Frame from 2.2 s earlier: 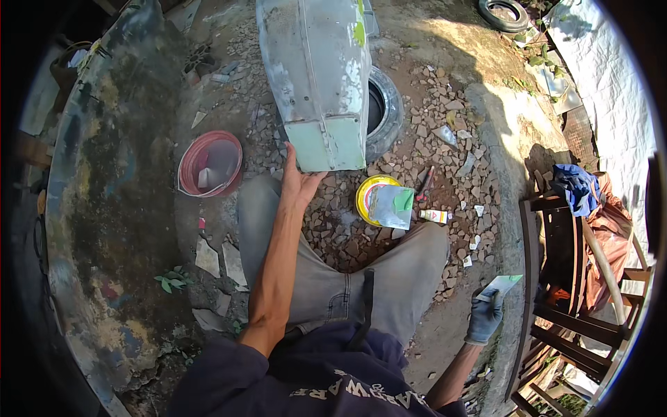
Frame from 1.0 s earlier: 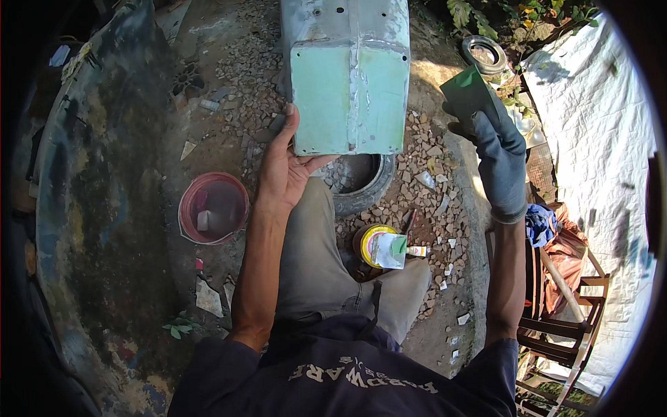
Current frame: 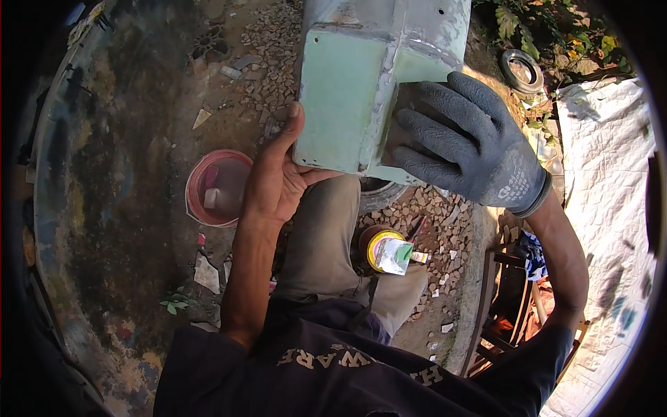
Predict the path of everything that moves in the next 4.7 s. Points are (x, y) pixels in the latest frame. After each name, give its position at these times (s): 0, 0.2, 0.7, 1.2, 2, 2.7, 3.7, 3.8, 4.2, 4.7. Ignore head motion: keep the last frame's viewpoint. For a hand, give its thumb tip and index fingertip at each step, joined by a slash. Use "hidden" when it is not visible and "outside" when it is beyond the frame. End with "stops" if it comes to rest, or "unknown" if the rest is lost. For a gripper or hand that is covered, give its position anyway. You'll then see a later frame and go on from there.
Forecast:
grey metal body panel with green end: (375, 83) (378, 83) (381, 80) (384, 74) (385, 73) (387, 62) (386, 62) (386, 61) stops
flat metal putty scraper: (411, 123) (410, 119) (448, 127) (450, 79) (449, 102) (428, 142) (426, 138) (420, 160) (452, 134) (420, 103)
left hand: (293, 108)/(327, 109) (292, 102)/(326, 102) (289, 98)/(325, 99) (298, 96)/(334, 96) (299, 98)/(333, 98) (296, 83)/(328, 87) (296, 73)/(329, 77) (299, 72)/(331, 75) (298, 65)/(326, 71) (290, 73)/(326, 72)
right hand: (436, 162)/(401, 153) (436, 155)/(405, 145) (463, 163)/(443, 152) (473, 134)/(459, 75) (477, 170)/(459, 102) (416, 188)/(413, 133) (414, 186)/(413, 129) (414, 207)/(411, 155) (483, 174)/(460, 141) (449, 147)/(412, 135)

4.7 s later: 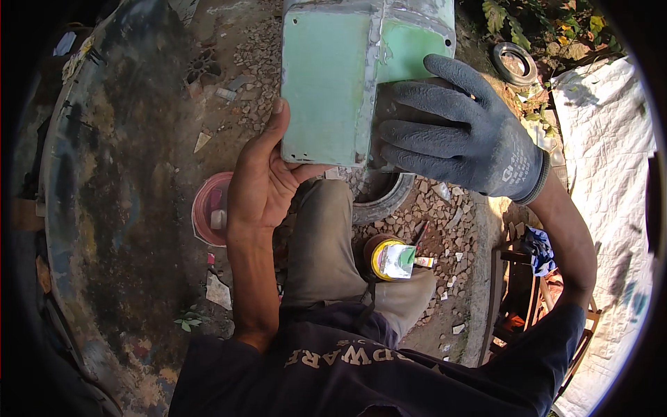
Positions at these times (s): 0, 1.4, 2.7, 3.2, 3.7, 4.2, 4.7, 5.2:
grey metal body panel with green end: (365, 78) (366, 68) (365, 71) (364, 71) (366, 78) (343, 80) (326, 84) (324, 79)
flat metal putty scraper: (398, 123) (410, 127) (419, 86) (430, 89) (419, 103) (450, 244) (404, 257) (398, 258)
left hand: (273, 107)/(308, 99) (271, 94)/(308, 87) (272, 109)/(306, 101) (276, 111)/(311, 110) (272, 114)/(305, 105) (272, 84)/(289, 73) (260, 80)/(276, 70) (256, 78)/(273, 68)
right hand: (431, 163)/(392, 157) (435, 163)/(401, 154) (460, 119)/(426, 104) (469, 128)/(440, 120) (451, 138)/(418, 129) (460, 264)/(456, 248) (409, 274)/(410, 259) (402, 273)/(401, 264)

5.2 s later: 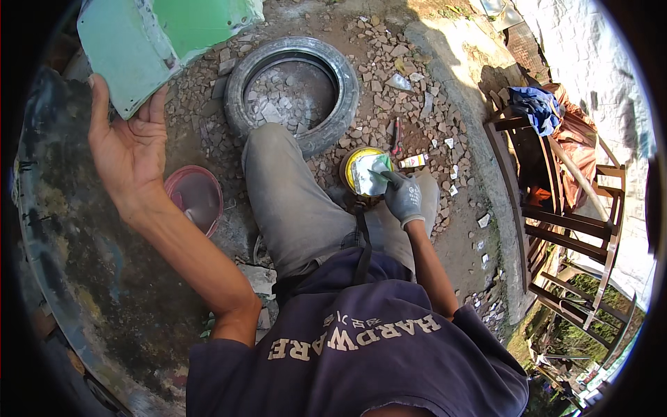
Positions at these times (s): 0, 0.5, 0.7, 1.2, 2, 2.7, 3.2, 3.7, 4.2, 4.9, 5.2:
grey metal body panel with green end: (162, 38) (176, 11) (173, 12) (185, 14) (188, 22) (179, 17) (175, 11) (174, 10) (170, 3) stops
flat metal putty scraper: (379, 169) (425, 111) outside outside (208, 13) outside (212, 9) outside (211, 4) outside outside
left hand: (95, 84)/(119, 64) (105, 79)/(140, 56) (107, 81)/(145, 56) (120, 90)/(159, 65) (130, 97)/(165, 72) (112, 88)/(151, 63) (108, 82)/(141, 54) (105, 77)/(141, 48) (100, 71)/(132, 44) (96, 75)/(130, 42) (102, 77)/(135, 49)
right hand: (391, 182)/(385, 173) (447, 135)/(435, 114) outside outside outside/(216, 25) outside (279, 7)/(217, 34) outside/(288, 7) (280, 2)/(219, 21) outside/(286, 4) outside

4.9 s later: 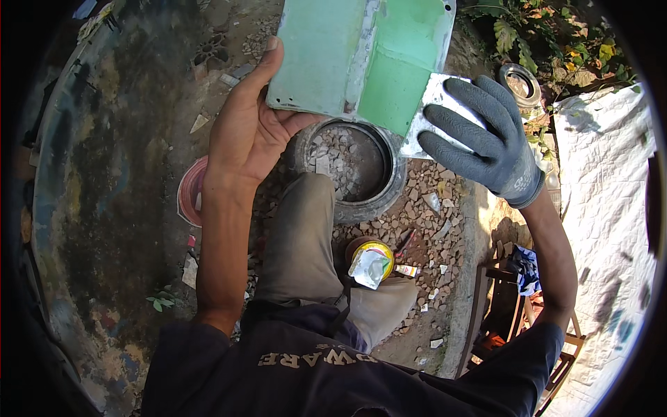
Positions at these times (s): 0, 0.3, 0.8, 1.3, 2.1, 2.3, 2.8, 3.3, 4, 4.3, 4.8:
flat metal putty scraper: (436, 117) (462, 106) (393, 57) (390, 61) (423, 55) (396, 43) (436, 71) (450, 28) (409, 131) (403, 169) (417, 14)
left hand: (271, 50)/(306, 47) (270, 55)/(303, 55) (267, 62)/(300, 63) (266, 64)/(301, 63) (268, 71)/(299, 71) (269, 74)/(299, 74) (269, 75)/(304, 76) (279, 70)/(310, 67) stops
right hand: (456, 148)/(430, 138) (478, 141)/(461, 125) (437, 89)/(395, 73) (433, 94)/(393, 79) (461, 93)/(430, 67) (445, 78)/(405, 52) (472, 110)/(441, 77) (504, 113)/(467, 42) (398, 187)/(386, 130) (405, 225)/(393, 171) (438, 75)/(409, 13)

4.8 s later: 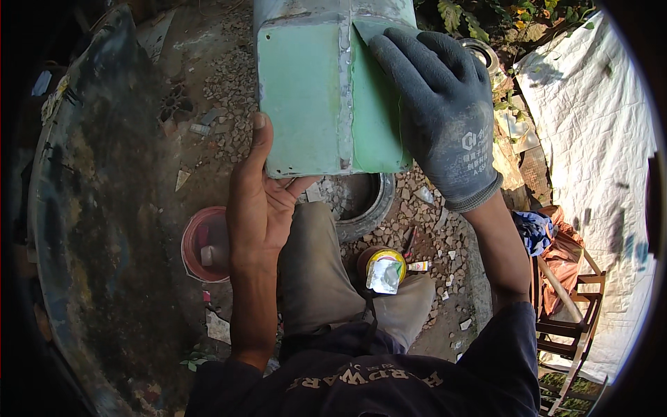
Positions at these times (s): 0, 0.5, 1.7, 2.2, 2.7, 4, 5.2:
flat metal putty scraper: (384, 38) (405, 90) (386, 55) (395, 173) (378, 44) (395, 62) (393, 200)
right hand: (414, 93)/(378, 40) (406, 151)/(387, 98) (390, 118)/(374, 63) (384, 230)/(371, 186) (429, 116)/(379, 53) (443, 136)/(400, 73) (391, 243)/(381, 204)

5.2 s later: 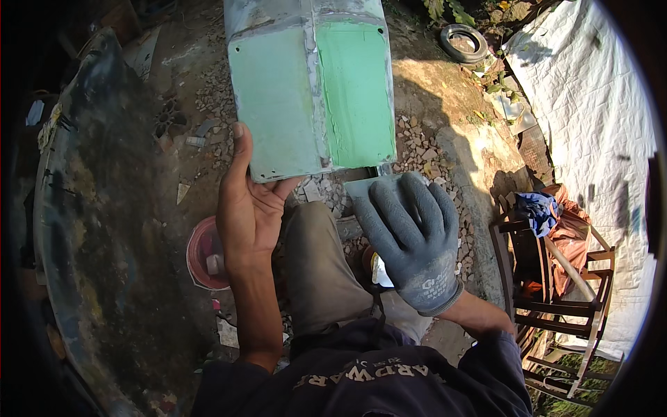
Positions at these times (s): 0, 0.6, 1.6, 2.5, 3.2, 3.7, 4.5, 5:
grey metal body panel with green end: (312, 85) (306, 71) (309, 75) (305, 80) (307, 73) (309, 87) (313, 86) (316, 86)
flat metal putty scraper: (379, 192) (376, 63) (364, 35) (410, 162) (409, 151) (337, 102) (339, 73) (383, 76)
right hand: (383, 235)/(367, 196) (397, 92)/(376, 84) (404, 83)/(370, 37) (427, 208)/(412, 169) (457, 186)/(423, 156) (396, 123)/(356, 125) (392, 93)/(356, 92) (425, 101)/(396, 96)

